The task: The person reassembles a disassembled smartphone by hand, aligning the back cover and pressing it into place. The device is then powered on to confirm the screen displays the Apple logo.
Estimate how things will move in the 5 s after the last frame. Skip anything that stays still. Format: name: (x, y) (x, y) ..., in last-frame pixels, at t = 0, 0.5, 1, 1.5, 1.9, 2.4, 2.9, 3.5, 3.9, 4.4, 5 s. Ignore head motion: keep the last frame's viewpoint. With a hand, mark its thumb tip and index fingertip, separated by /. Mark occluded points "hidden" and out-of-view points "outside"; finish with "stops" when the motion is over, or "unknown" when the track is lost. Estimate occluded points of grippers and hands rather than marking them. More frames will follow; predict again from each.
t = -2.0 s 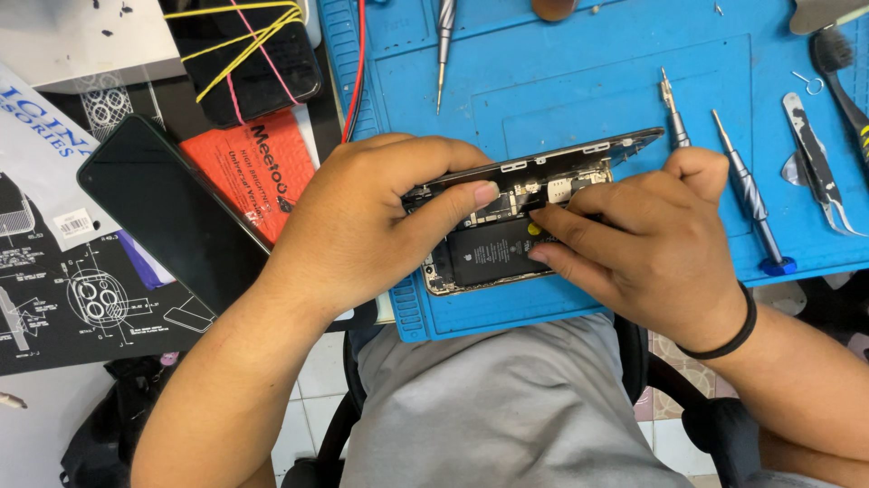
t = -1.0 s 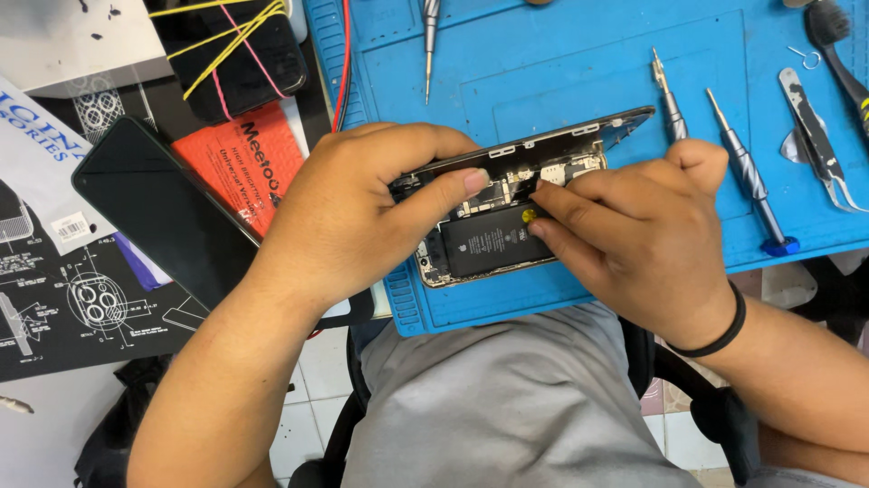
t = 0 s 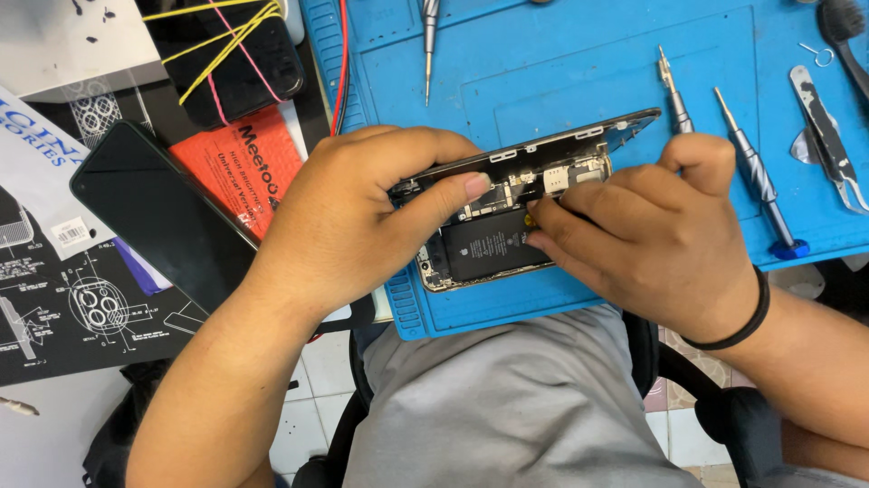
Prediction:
smartphone with silver frame and loose screen: (516, 218) (515, 216) (518, 211) (531, 206) (530, 205) (528, 207) (527, 206) (535, 209) (540, 202) (533, 204) (522, 205)
left hand: (481, 184)/(480, 159) (479, 180)/(478, 156) (482, 177)/(478, 150) (484, 185)/(480, 157) (482, 188)/(482, 160) (479, 188)/(476, 161) (482, 186)/(478, 159) (494, 193)/(486, 135) (513, 212)/(510, 102) (481, 239)/(495, 94) (397, 221)/(492, 79)
right hand: (536, 234)/(540, 212) (532, 245)/(544, 206) (506, 275)/(527, 220) (510, 257)/(534, 207) (505, 261)/(536, 205) (510, 254)/(540, 200) (507, 256)/(538, 202) (603, 209)/(623, 195) (625, 191)/(645, 182) (587, 225)/(572, 217) (566, 230)/(555, 205)

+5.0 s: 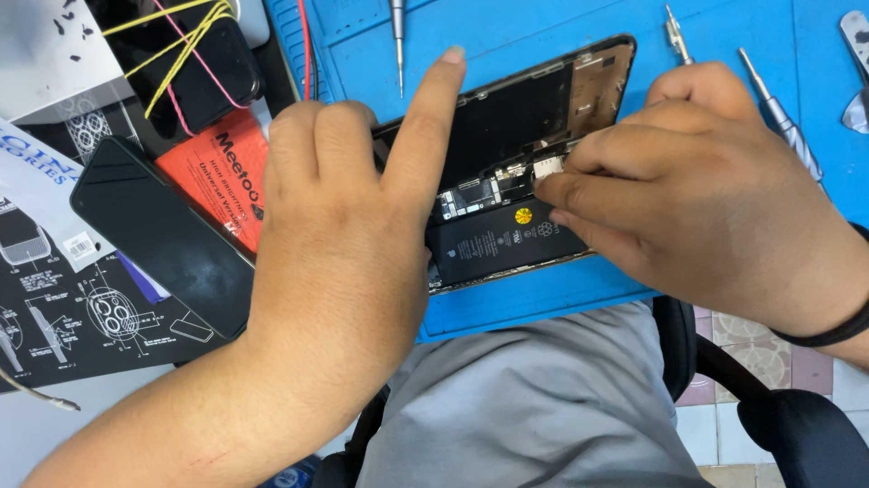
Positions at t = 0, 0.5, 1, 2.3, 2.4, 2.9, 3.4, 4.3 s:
right hand: (567, 222)/(551, 195) (562, 215)/(548, 200) (574, 215)/(543, 197) (573, 221)/(541, 204) (567, 217)/(541, 204) (583, 221)/(540, 207) (589, 228)/(540, 208) (585, 228)/(534, 203)

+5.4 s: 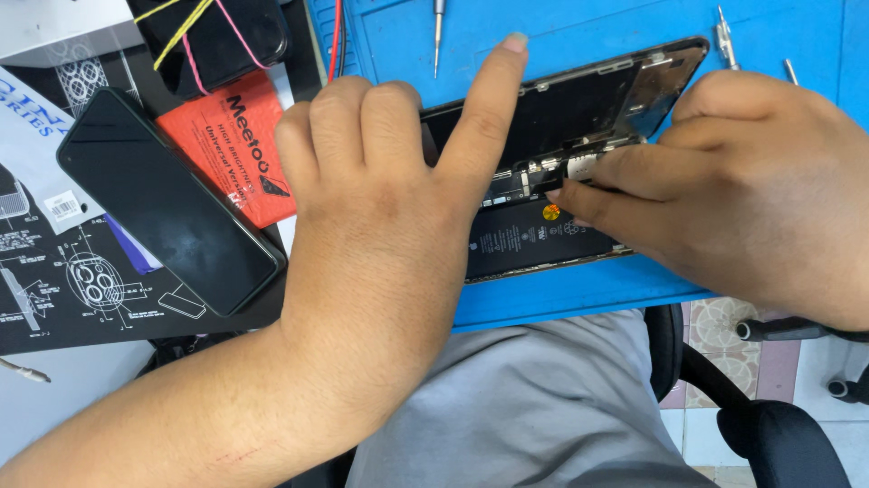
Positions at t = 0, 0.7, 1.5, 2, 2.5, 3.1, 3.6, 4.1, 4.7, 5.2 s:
smartphone with silver frame and loose screen: (536, 192) (536, 193) (534, 191) (536, 194) (534, 195) (531, 196) (533, 194) (532, 197) (522, 215) (515, 219)
left hand: (409, 182)/(507, 46) (410, 181)/(508, 42) (416, 185)/(504, 48) (414, 188)/(505, 51) (420, 184)/(509, 48) (422, 188)/(509, 53) (416, 189)/(507, 56) (415, 178)/(512, 48) (486, 244)/(463, 103) (474, 317)/(464, 251)
right hand: (629, 215)/(573, 192) (606, 229)/(577, 193) (547, 304)/(569, 188) (542, 306)/(569, 197) (544, 285)/(565, 209) (541, 294)/(557, 204) (538, 287)/(557, 204) (554, 260)/(560, 203) (668, 112)/(670, 86) (650, 254)/(643, 246)

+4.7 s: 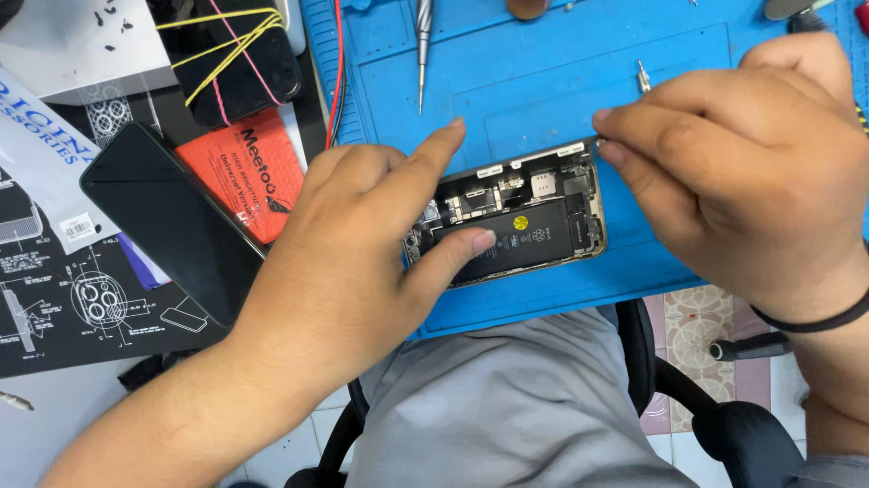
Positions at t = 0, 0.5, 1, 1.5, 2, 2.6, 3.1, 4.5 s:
smartphone with silver frame and loose screen: (505, 222) (499, 227) (498, 239) (485, 244) (487, 243) stops
left hand: (477, 246)/(460, 133) (466, 311)/(457, 254) (458, 314)/(449, 204) (456, 305)/(350, 192) (459, 303)/(366, 199) stops
right hand: (613, 145)/(613, 126) (606, 256)/(600, 247) (566, 291)/(568, 252) (502, 307)/(414, 206) (501, 304)/(410, 212) (505, 297)/(417, 218) stops

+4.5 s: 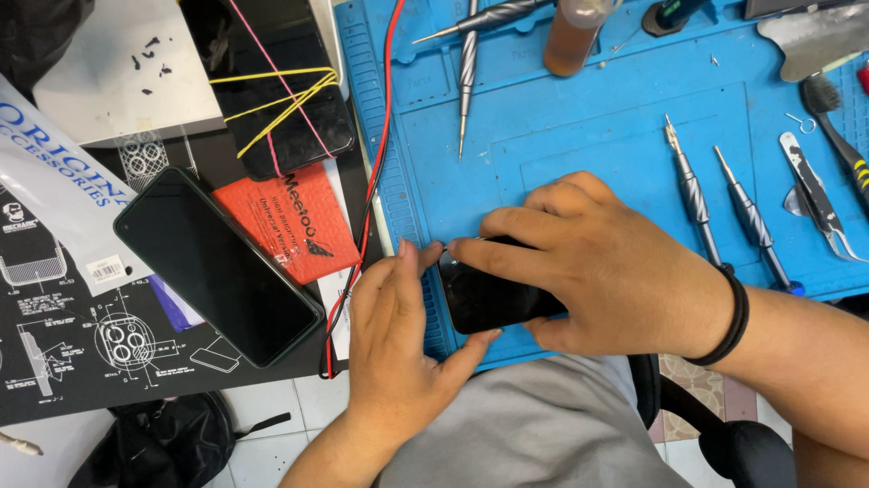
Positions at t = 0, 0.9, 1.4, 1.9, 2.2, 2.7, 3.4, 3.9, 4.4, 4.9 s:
smartphone with silver frame and loose screen: (523, 279) (524, 280) (529, 279) (529, 279) (526, 278) (523, 278) (523, 279) (531, 272) (540, 270) (539, 269)
right hand: (531, 329)/(459, 254) (531, 327)/(460, 251) (537, 324)/(461, 253) (536, 325)/(462, 253) (530, 328)/(460, 251) (528, 327)/(458, 250) (526, 326)/(455, 249) (584, 331)/(530, 204) (619, 316)/(607, 193) (617, 312)/(608, 194)

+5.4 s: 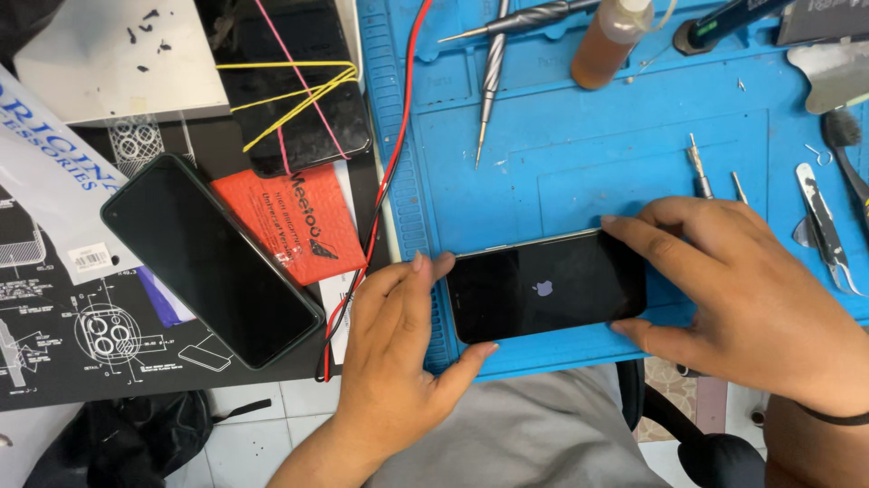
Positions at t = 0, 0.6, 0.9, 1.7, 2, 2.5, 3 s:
smartphone with silver frame and loose screen: (546, 287) (553, 305) (568, 315) (593, 354) (599, 363) (588, 357) (579, 346)
left hand: (488, 346)/(418, 250) (502, 358)/(445, 263) (436, 382)/(354, 314) (589, 440)/(488, 243) (586, 448)/(499, 293) (584, 445)/(507, 297) (572, 434)/(501, 277)
right hand: (623, 337)/(609, 225) (607, 361)/(584, 247) (623, 386)/(624, 277) (637, 457)/(634, 306) (633, 455)/(628, 348) (614, 447)/(609, 344) (608, 437)/(598, 334)

